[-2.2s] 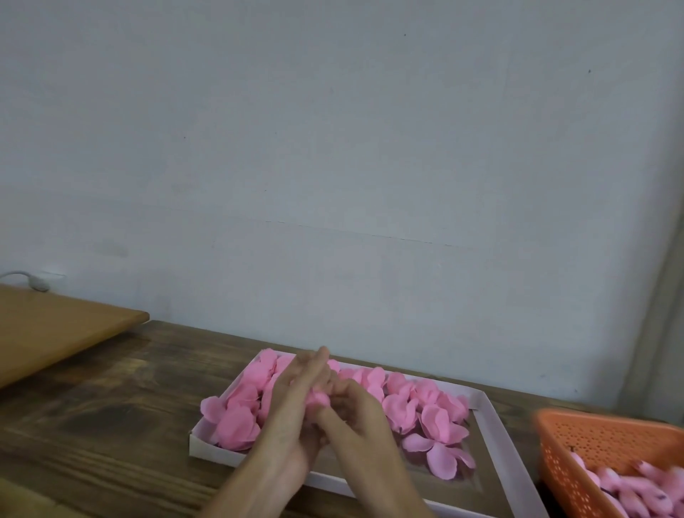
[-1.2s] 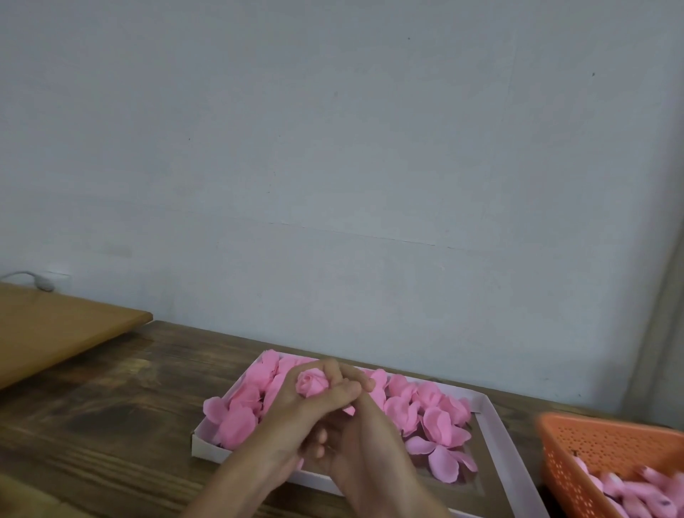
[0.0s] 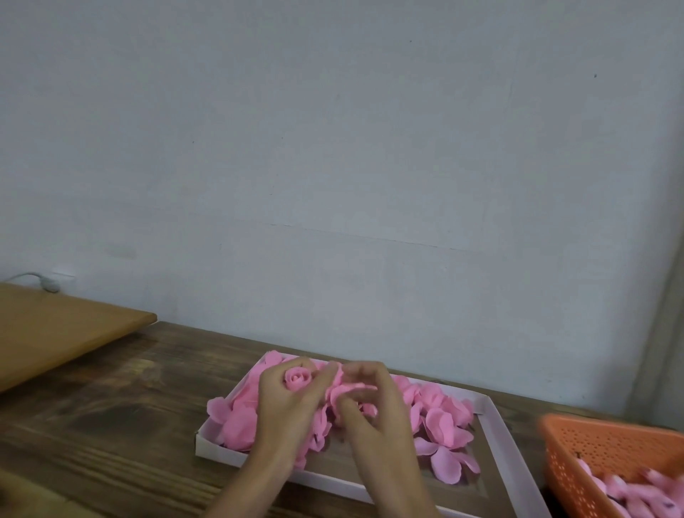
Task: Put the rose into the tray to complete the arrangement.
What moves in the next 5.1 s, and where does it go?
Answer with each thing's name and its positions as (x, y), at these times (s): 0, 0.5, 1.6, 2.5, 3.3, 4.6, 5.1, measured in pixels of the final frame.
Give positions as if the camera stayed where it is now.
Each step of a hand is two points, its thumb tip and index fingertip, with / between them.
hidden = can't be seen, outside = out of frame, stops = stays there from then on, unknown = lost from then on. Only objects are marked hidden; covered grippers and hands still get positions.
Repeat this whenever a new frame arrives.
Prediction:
pink soap rose: (298, 379) (305, 375) (301, 371) (298, 372) (299, 370) (314, 382) (312, 384)
left hand: (328, 365)/(321, 376) (354, 363)/(352, 382) (346, 356)/(334, 391) (348, 351)/(341, 398) (337, 353)/(325, 390) (366, 406)/(375, 407) (332, 367)/(325, 403)
right hand: (341, 400)/(339, 374) (314, 395)/(301, 388) (310, 387)/(306, 394) (316, 377)/(303, 401) (345, 394)/(355, 405) (344, 402)/(314, 362) unknown

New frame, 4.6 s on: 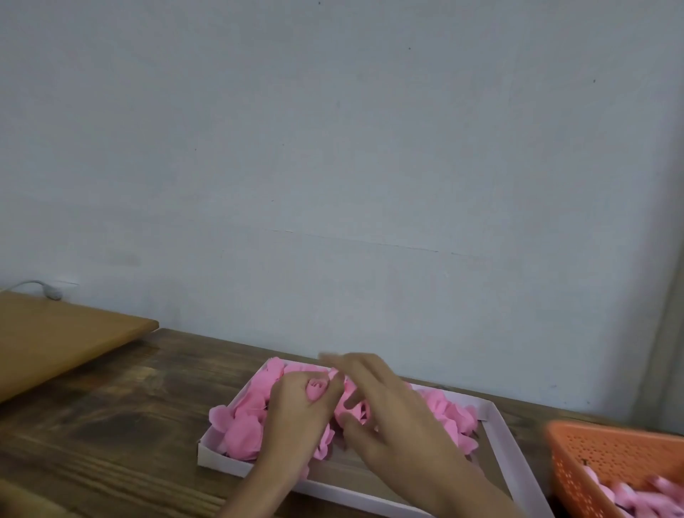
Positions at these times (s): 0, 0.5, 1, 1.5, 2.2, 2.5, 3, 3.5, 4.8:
pink soap rose: (316, 390) (315, 392) (307, 387) (310, 391) (333, 405) (334, 405) (338, 408) (338, 406) (338, 389)
flat pink five-lobed petal layer: hidden hidden outside (360, 440) (360, 434) (357, 435) (359, 440) (358, 436) (356, 428)
left hand: (369, 414)/(378, 415) (335, 374)/(328, 411) (327, 372)/(320, 410) (318, 340)/(334, 379) (337, 358)/(347, 413) (340, 363)/(351, 412) (346, 366)/(359, 415) (352, 362)/(364, 415) (370, 389)/(356, 385)

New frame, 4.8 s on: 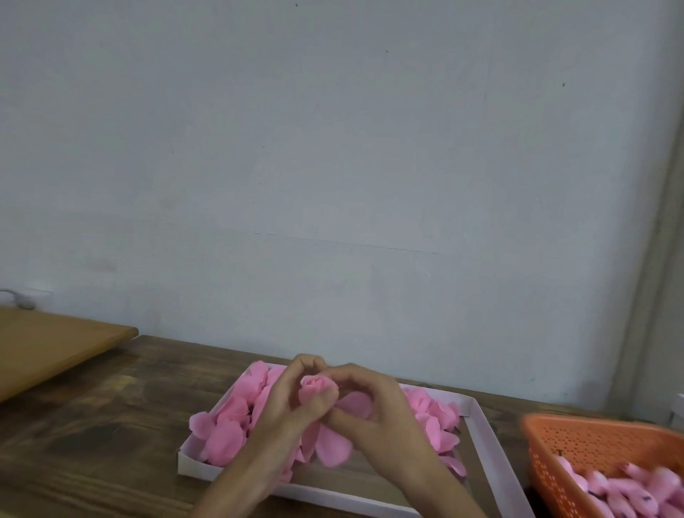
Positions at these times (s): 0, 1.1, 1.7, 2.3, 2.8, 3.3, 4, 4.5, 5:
pink soap rose: (316, 391) (337, 390) (352, 368) (359, 381) (320, 398) (304, 411) (273, 406) stops
flat pink five-lobed petal layer: (335, 429) (334, 426) (342, 410) (341, 410) (328, 437) (320, 453) (299, 438) (299, 429) (300, 438)
left hand: (348, 390)/(336, 386) (324, 374)/(326, 369) (326, 368)/(328, 352) (334, 380)/(334, 370) (312, 369)/(318, 377) (273, 355)/(321, 375) (244, 362)/(294, 374) (245, 361)/(287, 390) (243, 373)/(276, 386)
right hand: (313, 404)/(308, 384) (331, 405)/(332, 385) (343, 380)/(346, 363) (352, 392)/(352, 380) (315, 411)/(320, 392) (304, 429)/(309, 410) (295, 422)/(323, 397) (278, 453)/(307, 420) (313, 455)/(289, 437)

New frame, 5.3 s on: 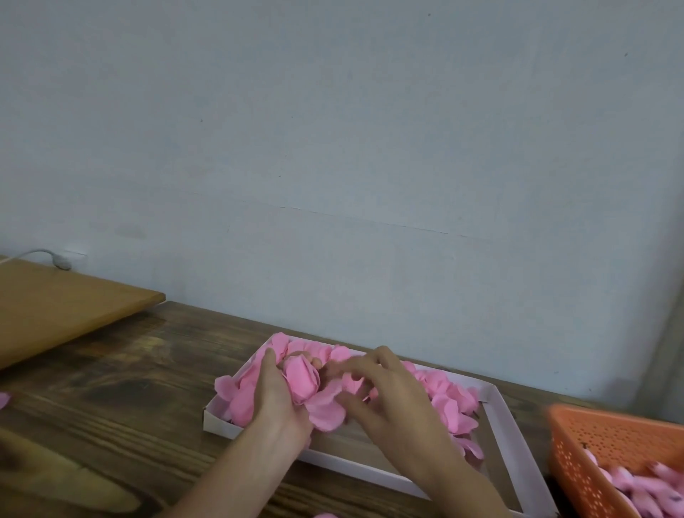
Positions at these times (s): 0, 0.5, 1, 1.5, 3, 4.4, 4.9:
pink soap rose: (301, 378) (301, 379) (316, 366) (316, 363) (323, 373) (307, 368) (312, 366)
flat pink five-lobed petal layer: (324, 407) (319, 408) (331, 396) (326, 387) hidden hidden hidden
left hand: (298, 330)/(333, 347) (272, 334)/(307, 359) (287, 316)/(329, 357) (286, 317)/(336, 360) (321, 329)/(344, 347) (302, 322)/(318, 351) (305, 320)/(323, 352)
right hand: (337, 396)/(329, 378) (307, 418)/(340, 403) (306, 408)/(328, 384) (310, 402)/(318, 377) (323, 399)/(324, 388) (323, 388)/(327, 392) (323, 390)/(327, 397)

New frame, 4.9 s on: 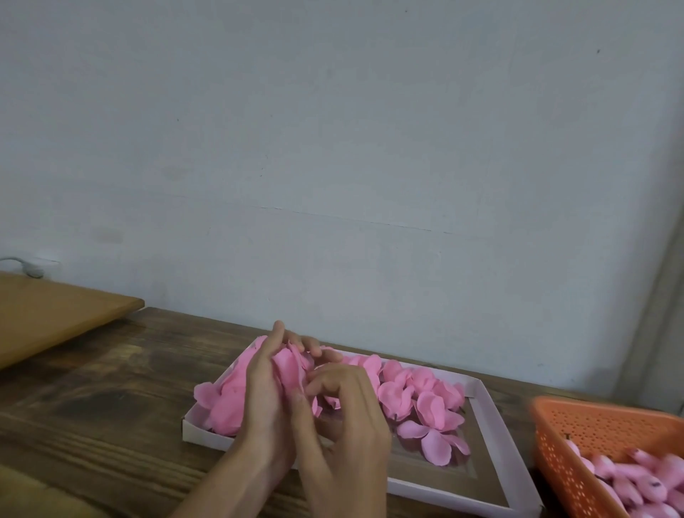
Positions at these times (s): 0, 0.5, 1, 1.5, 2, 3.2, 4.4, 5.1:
left hand: (284, 322)/(303, 355) (280, 321)/(292, 353) (281, 321)/(290, 355) (288, 324)/(298, 359) (283, 324)/(295, 359) (288, 319)/(298, 356) (287, 322)/(300, 343) (287, 320)/(298, 339)
right hand: (302, 394)/(305, 401) (300, 399)/(300, 404) (300, 402)/(297, 408) (298, 399)/(296, 406) (297, 395)/(292, 407) (303, 394)/(286, 387) (299, 394)/(290, 399) (296, 400)/(292, 403)

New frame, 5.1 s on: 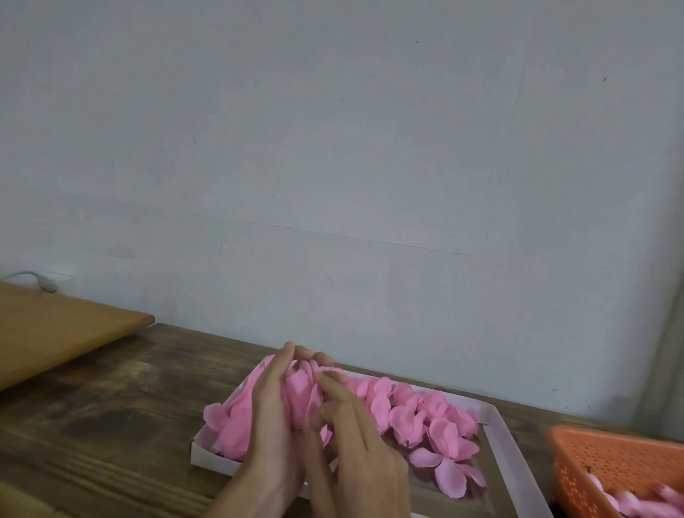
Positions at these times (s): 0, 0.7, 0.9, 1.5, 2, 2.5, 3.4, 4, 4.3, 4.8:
pink soap rose: (302, 392) (306, 393) (306, 393) (313, 399) (315, 396) (307, 402) (316, 398) (332, 391) (330, 390) (320, 387)
left hand: (301, 343)/(313, 362) (307, 347)/(321, 367) (305, 348)/(319, 368) (315, 352)/(320, 372) (316, 350)/(326, 373) (293, 344)/(320, 369) (305, 341)/(333, 366) (341, 388)/(350, 357) (345, 375)/(348, 360) (346, 375)/(334, 355)
right hand: (310, 426)/(307, 430) (292, 422)/(295, 396) (290, 417)/(293, 387) (311, 416)/(332, 423) (313, 408)/(312, 418) (325, 414)/(314, 417) (317, 423)/(331, 409) (339, 408)/(344, 403) (340, 405)/(343, 406) (323, 414)/(331, 397)

